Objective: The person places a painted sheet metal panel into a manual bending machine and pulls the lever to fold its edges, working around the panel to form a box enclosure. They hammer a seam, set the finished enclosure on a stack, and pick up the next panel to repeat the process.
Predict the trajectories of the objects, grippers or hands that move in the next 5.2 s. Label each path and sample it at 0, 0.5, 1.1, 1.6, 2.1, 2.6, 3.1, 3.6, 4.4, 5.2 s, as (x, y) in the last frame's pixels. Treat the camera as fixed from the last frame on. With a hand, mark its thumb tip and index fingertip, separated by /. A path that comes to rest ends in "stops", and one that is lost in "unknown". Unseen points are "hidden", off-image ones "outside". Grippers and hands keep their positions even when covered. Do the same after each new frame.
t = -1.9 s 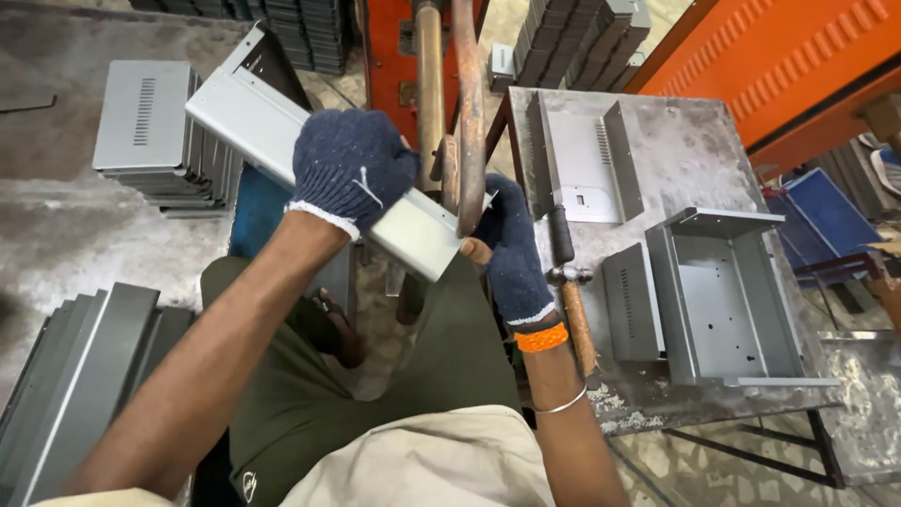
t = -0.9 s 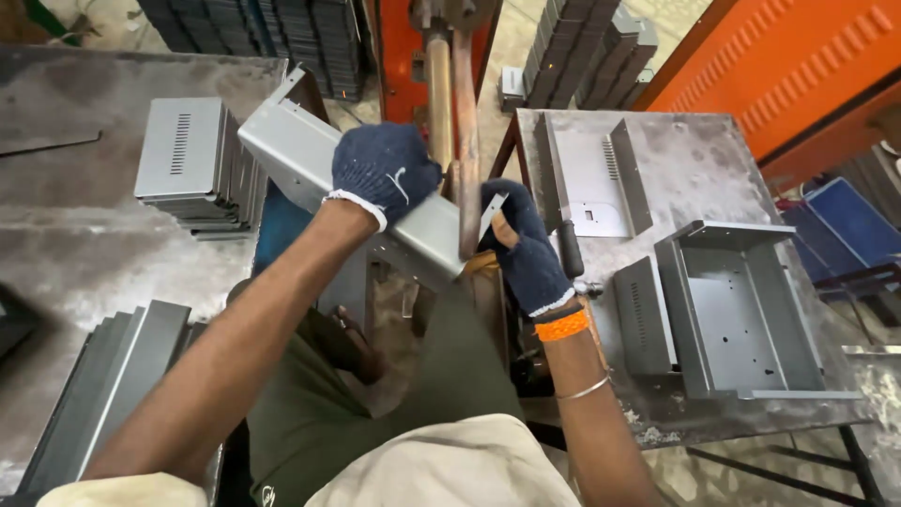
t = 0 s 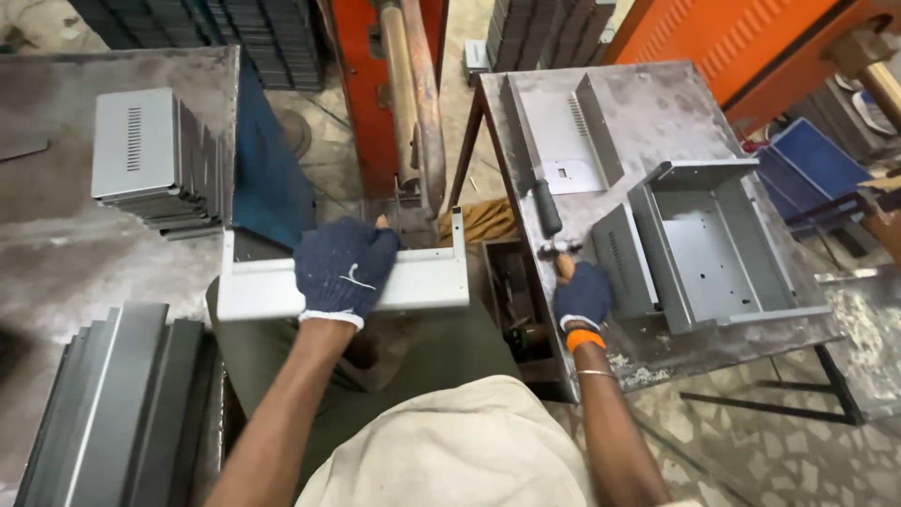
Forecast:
grey sheet metal enclosure with vented ends: (345, 277) (358, 276) (382, 282) (568, 309) (766, 252) (761, 253) (745, 231) stops
ball-peen hammer with wooden handle: (570, 282) (547, 340) (581, 289) (585, 294) stops
grey folded base panel with keyholes: (120, 404) (120, 404) (120, 404) (120, 404) (120, 404) (120, 404) (120, 404) (125, 417) (256, 253) (266, 151)
small grey vented side panel: (135, 141) (135, 141) (135, 141) (135, 141) (135, 141) (135, 141) (135, 141) (135, 141) (135, 141) (136, 117)
left hand: (379, 222)/(371, 256) (400, 225)/(393, 257) (429, 234)/(421, 264) (679, 327)/(653, 328) (638, 288)/(646, 277) (620, 278)/(625, 270) (340, 240)/(342, 233) (163, 375)/(120, 352) (251, 276)/(253, 231) (164, 128)/(109, 143)
right hand: (562, 277)/(572, 275) (544, 316)/(530, 307) (576, 293)/(580, 259) (823, 246)/(775, 283) (703, 208)/(721, 217) (698, 215)/(722, 203) (370, 286)/(373, 277) (260, 297)/(266, 283) (323, 285)/(319, 230) (309, 217)/(340, 188)

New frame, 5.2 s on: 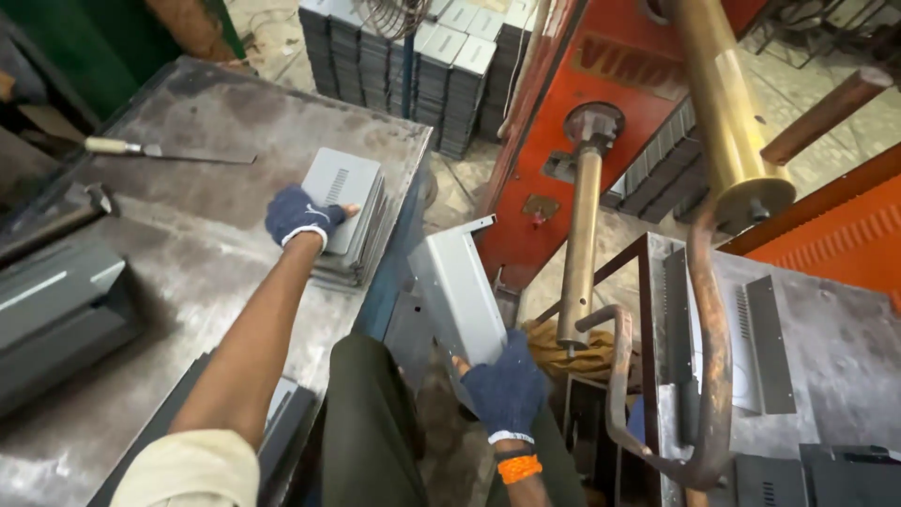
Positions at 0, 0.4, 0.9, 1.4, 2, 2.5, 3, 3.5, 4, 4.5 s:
grey folded base panel with keyholes: (462, 303) (484, 320) hidden outside outside outside outside (779, 496) (820, 498) (842, 488)
small grey vented side panel: (335, 194) (355, 201) (394, 336) (506, 351) (500, 384) (514, 392) (562, 434) (574, 423) (613, 428) (629, 414)
left hand: (353, 211)/(303, 208) (332, 222)/(327, 216) (388, 325)/(424, 349) (502, 348)/(538, 341) (523, 400)/(541, 397) (497, 430)/(529, 412) (557, 412)/(557, 433) (576, 394)/(563, 399) outside/(577, 380) (636, 483)/(584, 354)
right hand: (461, 361)/(501, 344) (455, 364)/(515, 345) outside (852, 498)/(831, 470) (734, 486)/(703, 470) outside/(693, 489) outside/(688, 484) outside/(665, 476) (706, 462)/(701, 443) (728, 455)/(710, 432)

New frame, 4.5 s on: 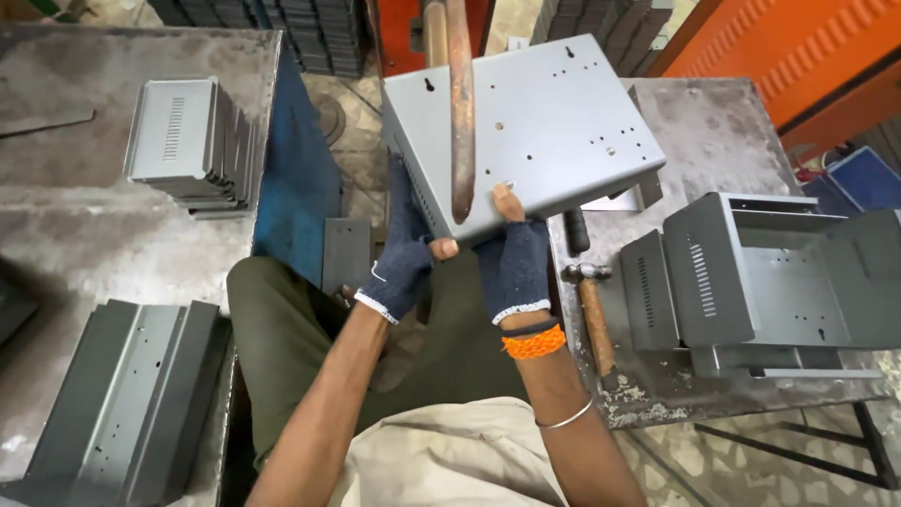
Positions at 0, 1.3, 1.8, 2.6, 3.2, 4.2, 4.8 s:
grey folded base panel with keyholes: (524, 134) (522, 152) (527, 139) (523, 138) (520, 140) (543, 184) (516, 169)
small grey vented side panel: (412, 173) (447, 247) (501, 245) (497, 249) (496, 250) (458, 297) (472, 276)
left hand: (454, 244)/(393, 152) (384, 180)/(355, 138) (416, 191)/(438, 167) (414, 204)/(392, 149) (411, 206)/(385, 142) (257, 176)/(278, 159) (396, 209)/(411, 173)
right hand: (495, 177)/(497, 174) (537, 227)/(542, 206) (589, 185)/(579, 185) (574, 199)/(571, 190) (571, 199)/(566, 190) (560, 260)/(566, 238) (574, 226)/(571, 211)

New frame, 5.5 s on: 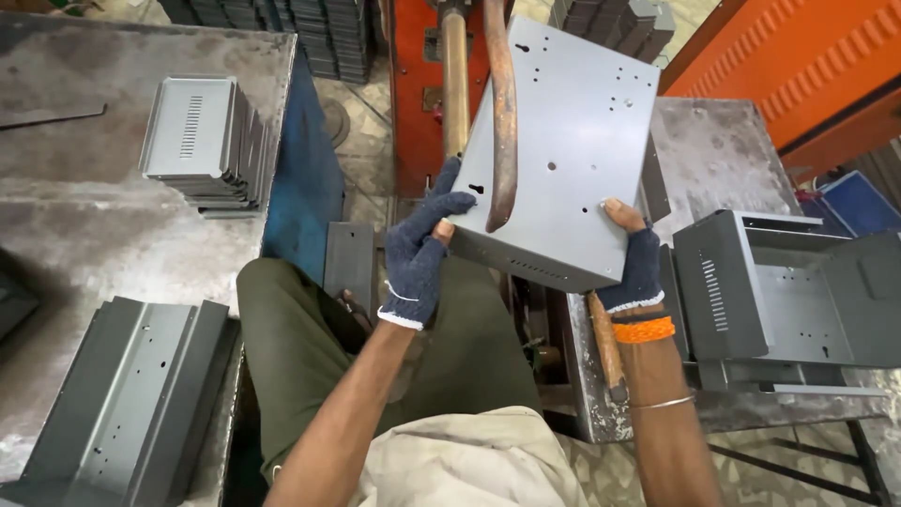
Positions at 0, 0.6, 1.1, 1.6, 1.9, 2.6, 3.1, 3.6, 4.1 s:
ball-peen hammer with wooden handle: (605, 339) (605, 339) (605, 339) (605, 339) (605, 339) (605, 339) (605, 339) (605, 339) (567, 340)
grey folded base panel with keyholes: (556, 151) (561, 147) (553, 139) (535, 144) (507, 146) (461, 130) (491, 133) (508, 223) (488, 252)
small grey vented side panel: (532, 263) (537, 265) (553, 260) (526, 256) (502, 258) (432, 243) (454, 242) (438, 278) (428, 299)
left hand: (453, 212)/(476, 198) (458, 221)/(477, 209) (490, 244)/(482, 205) (462, 245)/(433, 192) (431, 243)/(410, 197) (368, 216)/(353, 180) (403, 212)/(374, 174) (464, 240)/(424, 220) (469, 236)/(421, 241)
right hand: (613, 208)/(608, 199) (619, 213)/(612, 203) (617, 187)/(609, 179) (606, 185)/(596, 179) (577, 188)/(569, 175) (527, 184)/(521, 169) (534, 251)/(537, 198) (538, 268)/(551, 265) (545, 318)/(548, 321)

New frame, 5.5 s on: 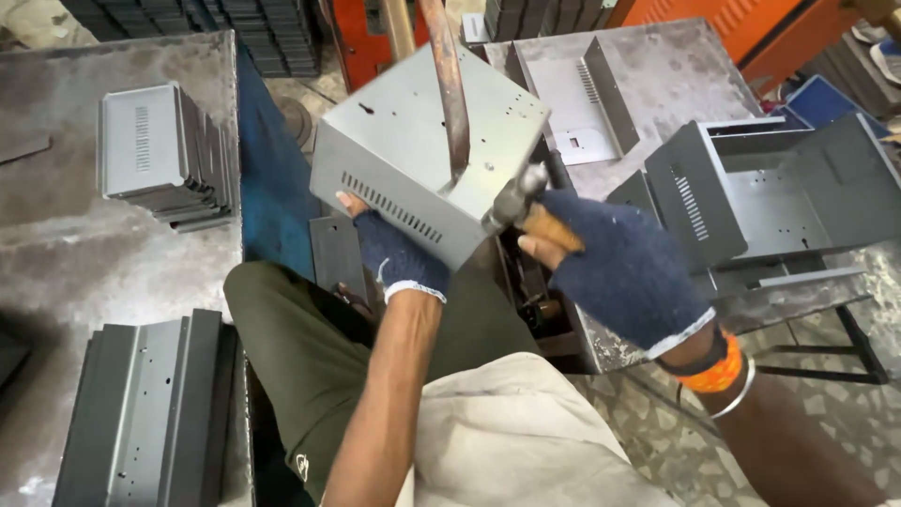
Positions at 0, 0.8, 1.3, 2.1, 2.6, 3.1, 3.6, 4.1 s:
ball-peen hammer with wooden handle: (570, 239) (585, 262) (592, 264) (602, 267) stops
grey folded base panel with keyholes: (439, 138) (467, 150) (484, 238) (558, 144) (553, 144) (555, 147) (539, 135) (551, 159)
small grey vented side panel: (394, 207) (418, 201) (428, 219) (438, 184) (436, 184) (438, 184) (426, 173) (444, 201)
left hand: (340, 207)/(375, 184) (381, 172)/(420, 208) (422, 148)/(406, 144) (460, 195)/(430, 133) (458, 195)/(430, 135) (455, 193)/(430, 131) (421, 143)/(413, 106) (422, 167)/(439, 144)
right hand: (536, 241)/(538, 197) (570, 255)/(582, 233) (533, 172)/(532, 149) (496, 131)/(519, 140) (492, 138)/(517, 144) (493, 136)/(516, 145) (489, 124)/(499, 126) (502, 154)/(520, 157)

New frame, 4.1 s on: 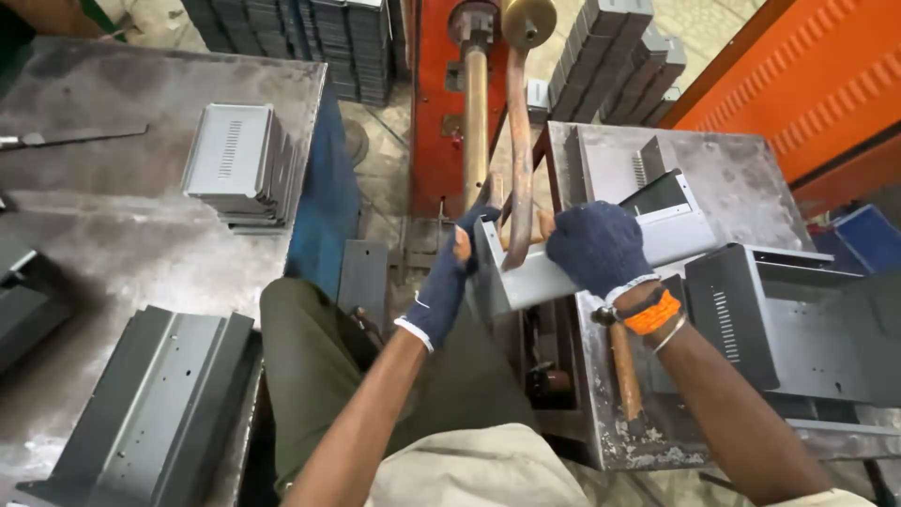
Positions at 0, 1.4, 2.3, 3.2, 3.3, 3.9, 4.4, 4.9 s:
ball-peen hammer with wooden handle: (624, 363) (624, 363) (624, 363) (624, 363) (624, 363) (624, 363) (624, 363) (618, 382)
grey folded base panel with keyholes: (598, 253) (403, 201) (395, 184) (406, 189) (404, 191) (410, 204) (388, 229) (402, 331)
small grey vented side panel: (487, 270) (518, 265) (515, 265) (516, 250) (516, 251) (520, 260) (507, 282) (522, 319)
left hand: (475, 238)/(493, 217) (485, 212)/(462, 212) (487, 211)/(470, 204) (494, 193)/(478, 185) (493, 193)/(478, 185) (494, 207)/(478, 196) (476, 231)/(455, 236) (472, 278)/(457, 311)
right hand: (550, 237)/(567, 243) (506, 280)/(537, 205) (512, 266)/(534, 219) (532, 234)/(536, 212) (533, 234)/(536, 211) (530, 242)/(535, 219) (555, 257)/(557, 237) (609, 356)/(607, 352)

